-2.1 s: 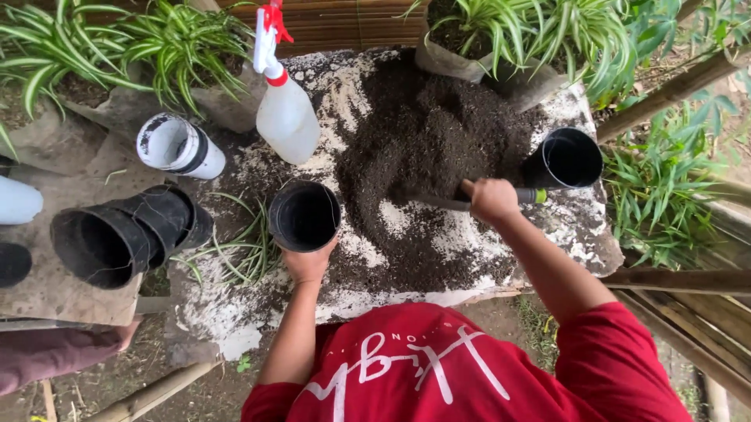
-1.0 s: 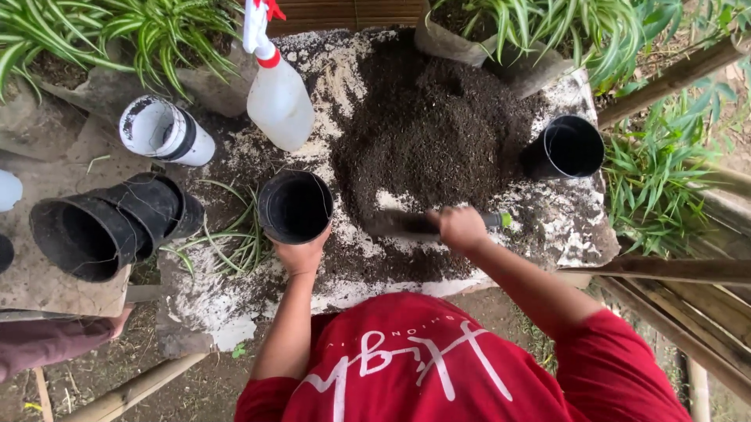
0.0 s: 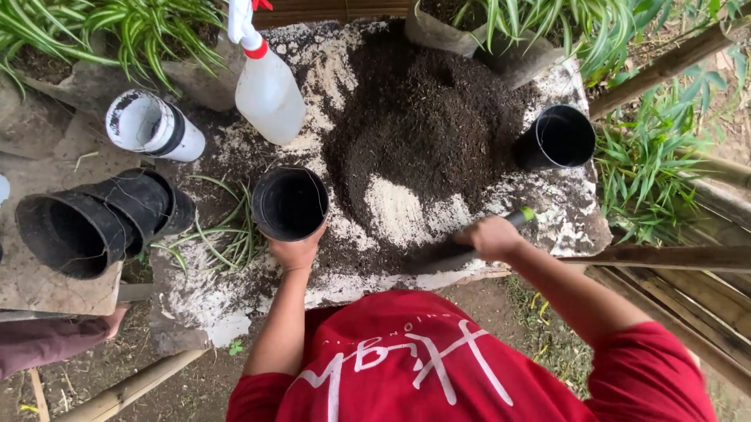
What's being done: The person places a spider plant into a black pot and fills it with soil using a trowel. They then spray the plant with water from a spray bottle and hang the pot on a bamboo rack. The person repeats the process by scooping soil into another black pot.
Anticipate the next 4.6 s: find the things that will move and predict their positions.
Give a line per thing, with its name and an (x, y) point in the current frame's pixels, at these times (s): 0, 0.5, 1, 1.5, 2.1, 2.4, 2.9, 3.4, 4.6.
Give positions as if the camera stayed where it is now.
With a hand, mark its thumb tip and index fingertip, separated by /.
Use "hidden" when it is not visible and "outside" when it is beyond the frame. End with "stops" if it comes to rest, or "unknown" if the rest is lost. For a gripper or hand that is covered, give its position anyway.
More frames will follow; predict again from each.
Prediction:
black plastic pot: (290, 204) (258, 237) (245, 245) (241, 249) (267, 239) (279, 230) (292, 203) (293, 201) (338, 187)
garden trowel with green-tipped handle: (458, 246) (415, 243) (375, 225) (358, 186) (439, 196) (395, 196) (430, 112) (369, 135) (448, 165)
left hand: (322, 216)/(272, 205) (306, 232)/(255, 226) (299, 235)/(242, 232) (296, 234)/(237, 235) (316, 236)/(267, 224) (322, 231)/(278, 214) (329, 214)/(288, 201) (322, 214)/(281, 204) (362, 215)/(305, 186)
right hand: (472, 241)/(464, 242) (436, 248)/(439, 247) (393, 229)/(395, 231) (377, 191)/(377, 196) (453, 211)/(453, 205) (417, 201)/(413, 196) (434, 152)/(436, 143) (387, 171)/(388, 165) (454, 191)/(453, 171)

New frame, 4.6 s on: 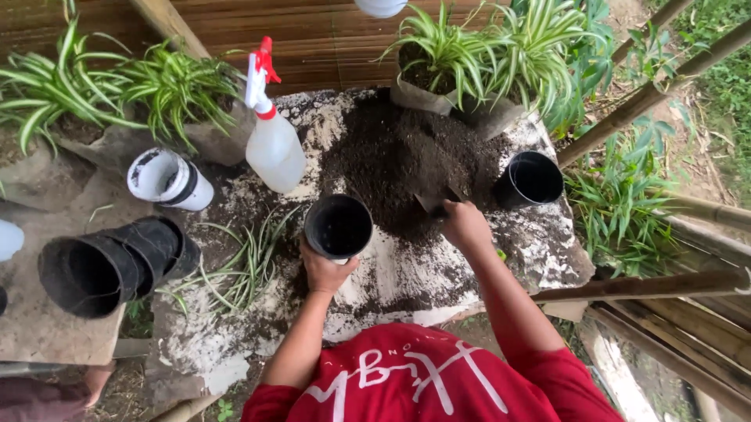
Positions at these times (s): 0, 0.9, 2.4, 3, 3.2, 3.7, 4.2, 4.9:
black plastic pot: (338, 227) (344, 225) (319, 230) (310, 232) stops
garden trowel with green-tipped handle: (437, 205) (421, 212) (426, 208) (419, 250) (418, 246) (434, 218) (435, 232) (412, 199)
left hand: (360, 253)/(307, 228) (365, 249)/(324, 228) (342, 254)/(309, 236) (336, 250)/(300, 240) (336, 250)/(300, 241) (336, 251)/(297, 243) (337, 250)/(301, 243) (338, 249)/(293, 245)
right hand: (443, 228)/(442, 211) (448, 219)/(428, 214) (446, 243)/(443, 219) (437, 285)/(442, 261) (440, 273)/(445, 259) (461, 255)/(463, 248) (460, 258)/(462, 252) (440, 227)/(444, 227)

